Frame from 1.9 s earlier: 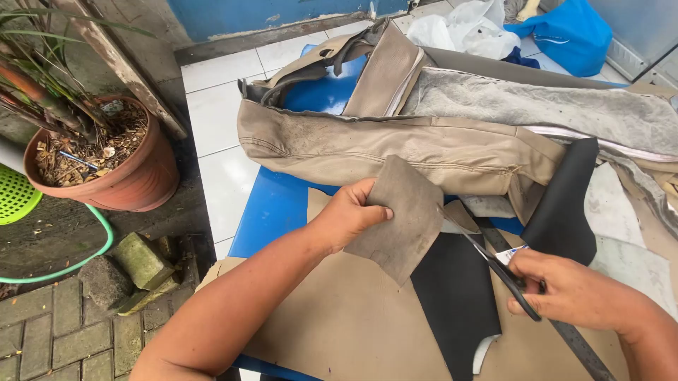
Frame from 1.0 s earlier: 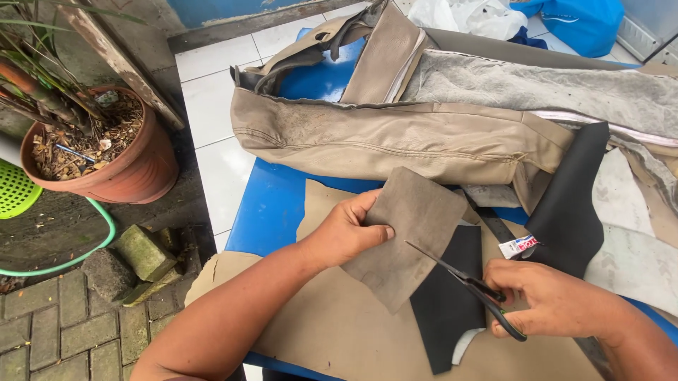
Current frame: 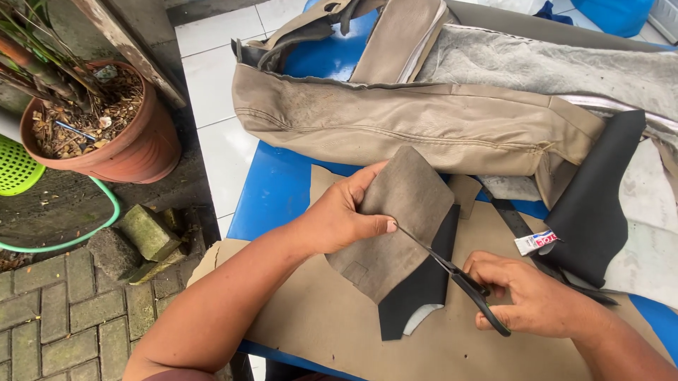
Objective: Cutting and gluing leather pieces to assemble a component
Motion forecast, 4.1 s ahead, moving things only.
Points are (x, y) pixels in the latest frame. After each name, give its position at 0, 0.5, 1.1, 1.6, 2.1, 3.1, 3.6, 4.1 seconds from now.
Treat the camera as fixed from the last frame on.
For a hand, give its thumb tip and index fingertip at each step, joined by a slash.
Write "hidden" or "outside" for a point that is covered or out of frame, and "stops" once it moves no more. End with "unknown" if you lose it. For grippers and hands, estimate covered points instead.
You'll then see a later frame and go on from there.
scissors with black and green handles: (458, 275) (466, 281) (476, 290) (472, 293) (481, 295) (479, 305) (478, 309) (475, 311)
larger gray-brown leather patch: (394, 228) (410, 236) (413, 244) (427, 256) (420, 254) (422, 281) (424, 294) (424, 302)
left hand: (396, 225)/(406, 162) (405, 240)/(411, 164) (420, 246)/(420, 173) (420, 262)/(425, 175) (414, 247)/(407, 156) (414, 271)/(434, 236) (419, 280)/(440, 248) (422, 286)/(445, 255)
right hand: (472, 321)/(486, 304) (484, 328)/(496, 309) (487, 337)/(506, 321) (493, 348)/(501, 326) (506, 343)/(508, 334) (514, 351)/(504, 339) (510, 354)/(498, 337) (500, 353)/(495, 339)

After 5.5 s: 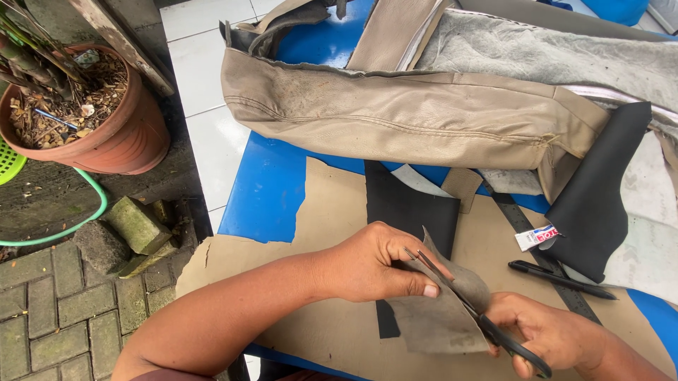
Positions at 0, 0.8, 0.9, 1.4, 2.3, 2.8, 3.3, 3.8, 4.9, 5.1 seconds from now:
scissors with black and green handles: (480, 319) (475, 317) (475, 317) (507, 319) (536, 193) stops
larger gray-brown leather patch: (436, 320) (444, 340) (445, 340) (439, 326) (349, 339) stops
smaller gray-brown leather patch: (460, 279) (483, 300) (482, 298) (469, 262) (418, 285) (422, 326) (436, 333) (438, 325) (439, 279) (434, 270)
small folded tan leather piece: (462, 187) (462, 187) (462, 187) (462, 187) (462, 187) (417, 188) (314, 195) (326, 190) stops
white glue tube: (537, 237) (537, 237) (537, 237) (537, 237) (537, 237) hidden hidden hidden (524, 227) (528, 229)
pointed black leather scrap with white backing: (411, 215) (411, 215) (411, 215) (411, 215) (411, 215) (424, 253) (413, 263) (426, 251) (432, 329) (432, 329)
left hand: (436, 295)/(450, 276) (446, 313)/(464, 293) (445, 311)/(464, 291) (438, 297)/(458, 275) (394, 270)/(420, 231) (401, 308)/(433, 280) (416, 319)/(459, 289) (409, 303)/(453, 278) (413, 262)/(439, 226) (410, 255)/(435, 207)
right hand: (522, 361)/(494, 357) (506, 355)/(445, 318) (493, 359)/(444, 305) (530, 359)/(493, 349) (536, 237)/(518, 229) (463, 194)/(441, 189) (323, 185)/(316, 194) (445, 251)/(443, 211) (551, 236)/(530, 227) (559, 240)/(540, 232)

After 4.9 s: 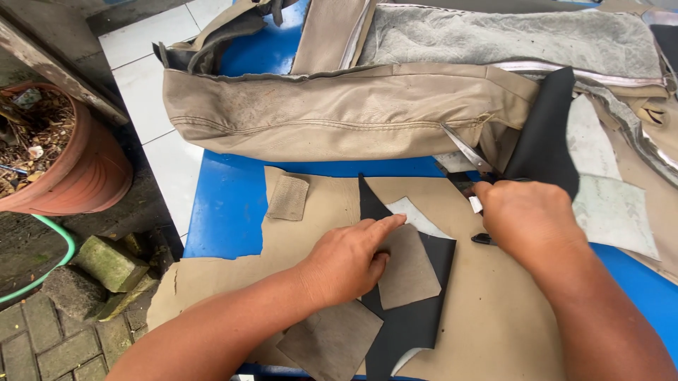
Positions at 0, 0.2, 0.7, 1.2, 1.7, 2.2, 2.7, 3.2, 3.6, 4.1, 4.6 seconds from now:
white glue tube: (476, 204) (479, 206) (411, 215) (401, 231) (382, 241) (382, 262) (384, 278) (413, 225) (379, 243) (396, 252) (396, 231)
left hand: (381, 255)/(400, 216) (377, 249)/(392, 199) (409, 347)/(400, 293) (364, 231)/(364, 228) (366, 236)/(363, 234) (362, 230)/(370, 233) (362, 230)/(371, 233) (359, 225)/(373, 224) (365, 231)/(370, 230) stops
right hand: (503, 208)/(486, 203) (511, 211)/(495, 207) (417, 206)/(416, 199) (397, 247)/(402, 227) (387, 244)/(386, 235) (388, 269)/(385, 266) (385, 291)/(386, 288) (414, 231)/(413, 226) (380, 250)/(378, 245) (400, 269)/(396, 259) (394, 239)/(396, 230)

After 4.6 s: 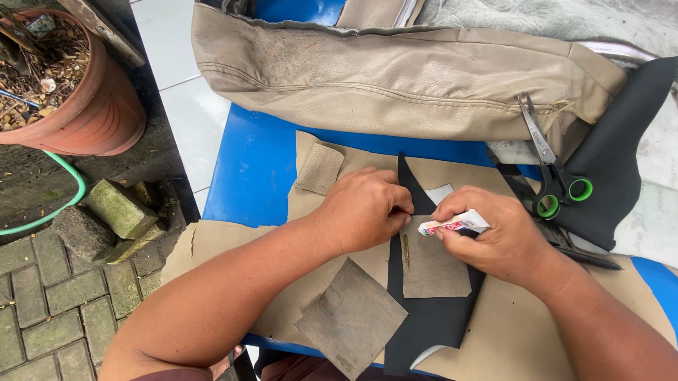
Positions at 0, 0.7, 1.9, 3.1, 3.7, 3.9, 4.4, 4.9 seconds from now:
white glue tube: (456, 224) (451, 229) (475, 255) (473, 251) (453, 266) (448, 271) (456, 274) (469, 271)
left hand: (403, 216)/(404, 214) (401, 215)/(401, 213) (432, 291)/(442, 215) (427, 291)/(444, 210) (415, 272)/(444, 201) (421, 287)/(447, 207) (410, 289)/(447, 207) (411, 291)/(447, 207)
right hand: (435, 230)/(440, 219) (435, 231)/(435, 226) (478, 265)/(466, 263) (467, 264)/(462, 259) (439, 277)/(443, 273) (448, 281)/(440, 279) (457, 280)/(448, 283) (463, 278)/(456, 282)

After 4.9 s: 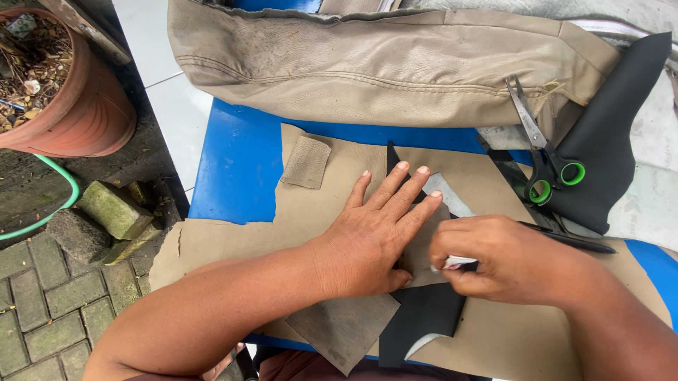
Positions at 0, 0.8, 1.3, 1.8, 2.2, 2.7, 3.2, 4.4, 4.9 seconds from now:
smaller gray-brown leather patch: (423, 249) (427, 243) (416, 239) (425, 221) (425, 210) (421, 209) (428, 206) (420, 210) (427, 215)
white glue tube: (456, 262) (508, 192) stops
left hand: (403, 282)/(436, 196) (401, 305)/(391, 288) (381, 283)/(368, 249) (399, 265)/(380, 223) (406, 219)/(386, 220) (394, 209)/(383, 215) (426, 278)/(425, 216) (393, 245)/(388, 229) (407, 212)/(403, 210)
right hand: (454, 268)/(446, 273) (489, 249)/(482, 233) (457, 264)/(457, 263) (471, 222)/(467, 224) (452, 196)/(462, 200) (445, 194)/(456, 197) (452, 200)/(458, 198) (431, 226)/(431, 218) (441, 212)/(443, 208)

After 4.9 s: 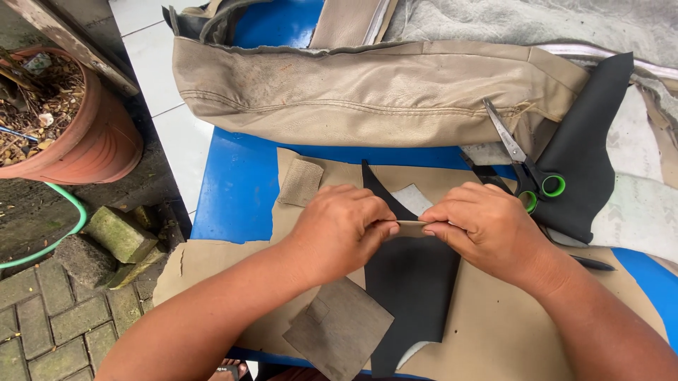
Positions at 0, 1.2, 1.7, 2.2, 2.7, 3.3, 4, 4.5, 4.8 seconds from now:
larger gray-brown leather patch: (339, 329) (339, 329) (339, 329) (339, 329) (338, 340) (419, 249) (418, 242) (414, 246) (413, 249)
smaller gray-brown leather patch: (411, 228) (280, 166) (278, 188) (285, 198) (276, 187) stops
white glue tube: (466, 205) (466, 205) (466, 205) (466, 205) (466, 205) (466, 205) (488, 192) (409, 202) (390, 212)
left hand: (393, 225)/(389, 224) (277, 170)/(269, 166) (276, 184)/(259, 173) (295, 189)/(283, 178) (361, 304)/(365, 289) (384, 226)/(400, 201) (411, 326)/(421, 272) (409, 324)/(408, 271) (410, 320)/(408, 268)
right hand: (425, 224)/(428, 221) (429, 210)/(428, 211) (429, 212)/(427, 211) (425, 245)/(420, 216) (407, 301)/(396, 277) (462, 221)/(450, 205) (488, 205)/(474, 194) (415, 218)/(417, 194) (413, 221)/(401, 207)

